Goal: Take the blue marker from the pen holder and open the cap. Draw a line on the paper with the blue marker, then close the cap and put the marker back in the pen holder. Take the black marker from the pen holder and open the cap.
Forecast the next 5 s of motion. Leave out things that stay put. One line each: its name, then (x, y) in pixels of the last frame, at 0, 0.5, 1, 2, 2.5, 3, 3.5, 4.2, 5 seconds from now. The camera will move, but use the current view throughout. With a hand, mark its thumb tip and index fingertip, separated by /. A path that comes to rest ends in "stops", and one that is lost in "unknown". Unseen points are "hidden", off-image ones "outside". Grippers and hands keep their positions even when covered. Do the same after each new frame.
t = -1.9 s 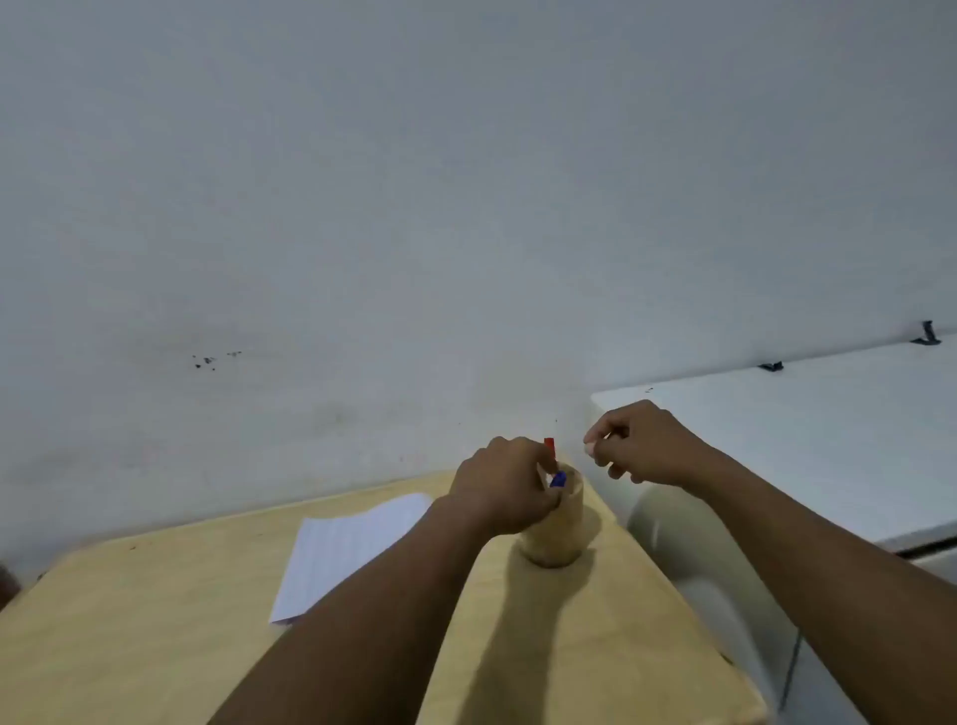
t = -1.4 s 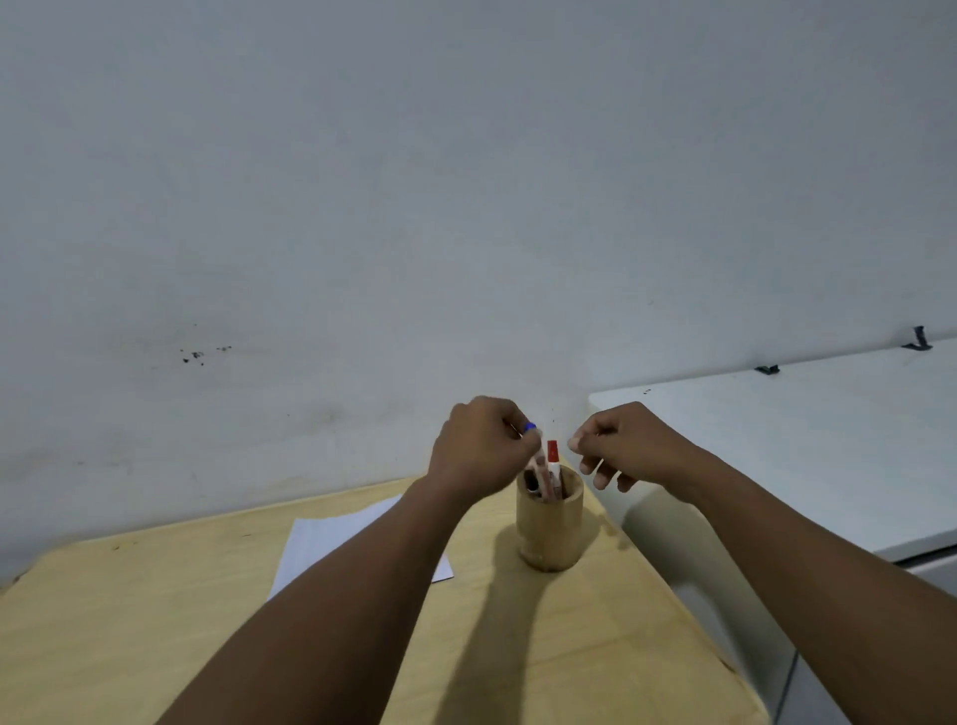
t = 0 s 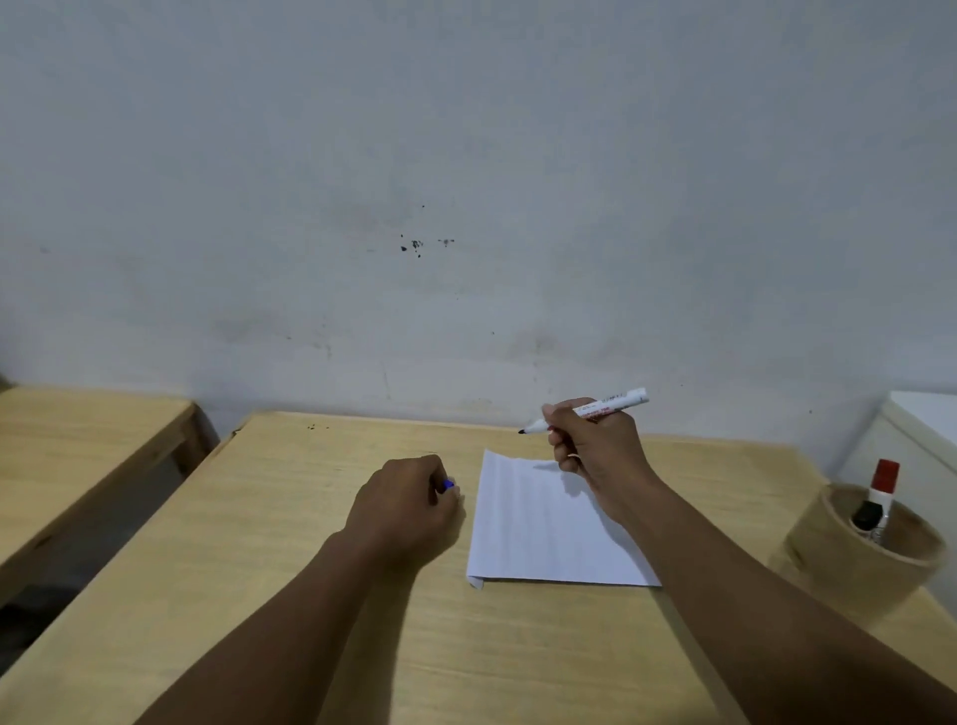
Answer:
blue marker: (586, 411) (550, 436) (530, 434) (609, 385) (774, 423) (881, 456) (868, 463) (896, 532) (896, 532)
blue marker cap: (447, 484) (451, 492) (452, 492) (433, 465) (632, 410) (781, 453) (784, 414) (896, 514) (896, 514)
black marker: (863, 526) (863, 526) (863, 526) (863, 526) (863, 526) (863, 526) (863, 526) (869, 527) (755, 361)
black marker cap: (867, 516) (867, 516) (867, 516) (867, 516) (867, 516) (867, 516) (867, 516) (857, 497) (710, 335)
left hand: (452, 486)/(441, 500) (494, 510)/(463, 451) (491, 509)/(468, 469) (450, 466)/(458, 479) (648, 421)/(627, 406) (799, 465)/(770, 461) (823, 434)/(786, 429) (868, 509)/(877, 485) (710, 312)/(699, 328)
right hand: (545, 412)/(551, 416) (511, 441)/(510, 446) (500, 440)/(502, 447) (566, 384)/(566, 394) (745, 401)/(726, 417) (835, 427)/(821, 455) outside outside/(943, 497) (789, 343)/(762, 368)

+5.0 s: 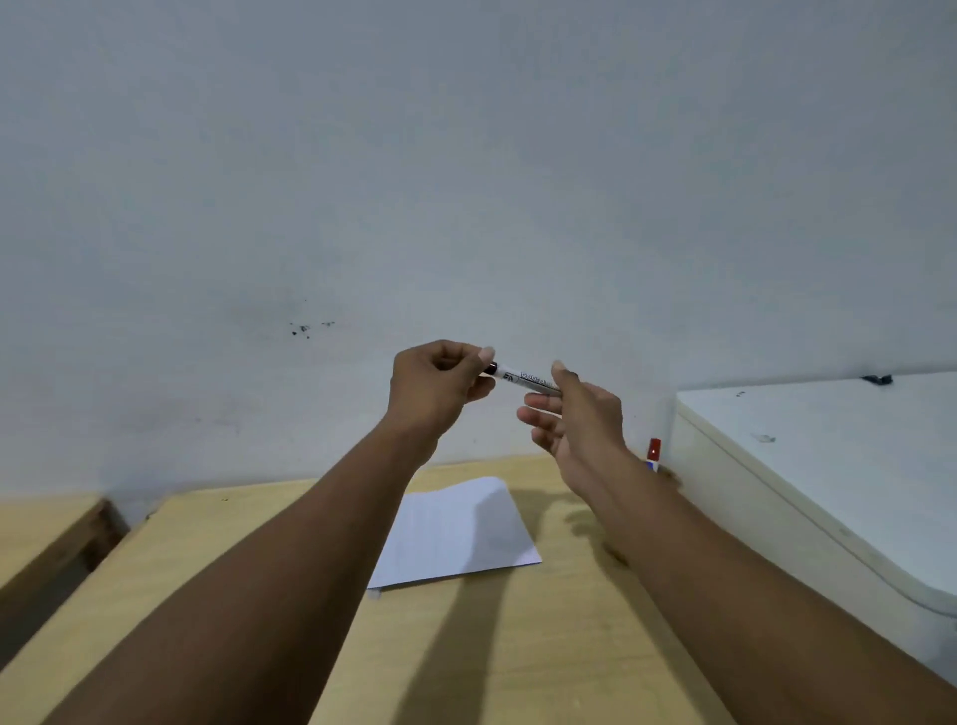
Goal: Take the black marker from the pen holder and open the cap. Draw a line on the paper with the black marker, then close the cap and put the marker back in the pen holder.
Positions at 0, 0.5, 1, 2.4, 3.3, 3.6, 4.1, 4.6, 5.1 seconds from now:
black marker: (526, 381) (426, 440) (446, 423) (427, 478) (524, 407) (574, 405) (601, 391) (615, 452) (630, 482)
black marker cap: (489, 368) (369, 445) hidden (354, 537) (438, 425) (504, 416) (544, 398) (588, 436) (630, 472)
left hand: (488, 353)/(485, 364) (363, 426)/(365, 450) (335, 501)/(326, 514) (392, 540)/(385, 513) (432, 417)/(437, 420) (500, 407)/(504, 411) (543, 394)/(543, 398) (596, 411)/(590, 408) (643, 432)/(635, 438)
right hand: (549, 366)/(553, 386) (407, 419)/(406, 439) (425, 420)/(422, 429) (400, 486)/(404, 497) (500, 407)/(491, 419) (546, 401)/(537, 411) (608, 380)/(603, 403) (686, 449)/(693, 445) (686, 459)/(679, 453)

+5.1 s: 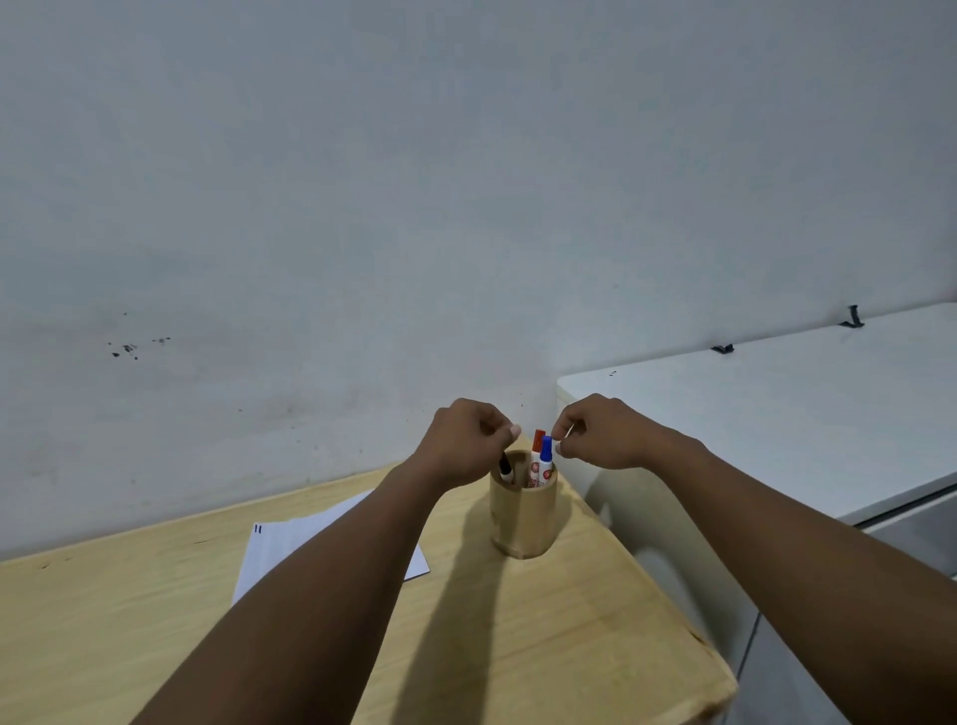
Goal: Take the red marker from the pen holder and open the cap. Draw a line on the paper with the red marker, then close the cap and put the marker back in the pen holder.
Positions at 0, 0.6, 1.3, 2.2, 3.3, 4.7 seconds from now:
red marker: (535, 465) (528, 460) (322, 419) (316, 473) (318, 484) (483, 381)
red marker cap: (538, 439) (435, 426) (267, 404) hidden (220, 559) (425, 395)
left hand: (515, 425)/(511, 431) (530, 434)/(532, 430) (257, 390)/(261, 405) (224, 558)/(228, 561) (244, 551)/(233, 541) (425, 390)/(427, 399)
right hand: (560, 444)/(554, 440) (571, 436)/(562, 438) (295, 397)/(277, 449) (289, 487)/(289, 489) (285, 498)/(285, 507) (446, 369)/(445, 393)

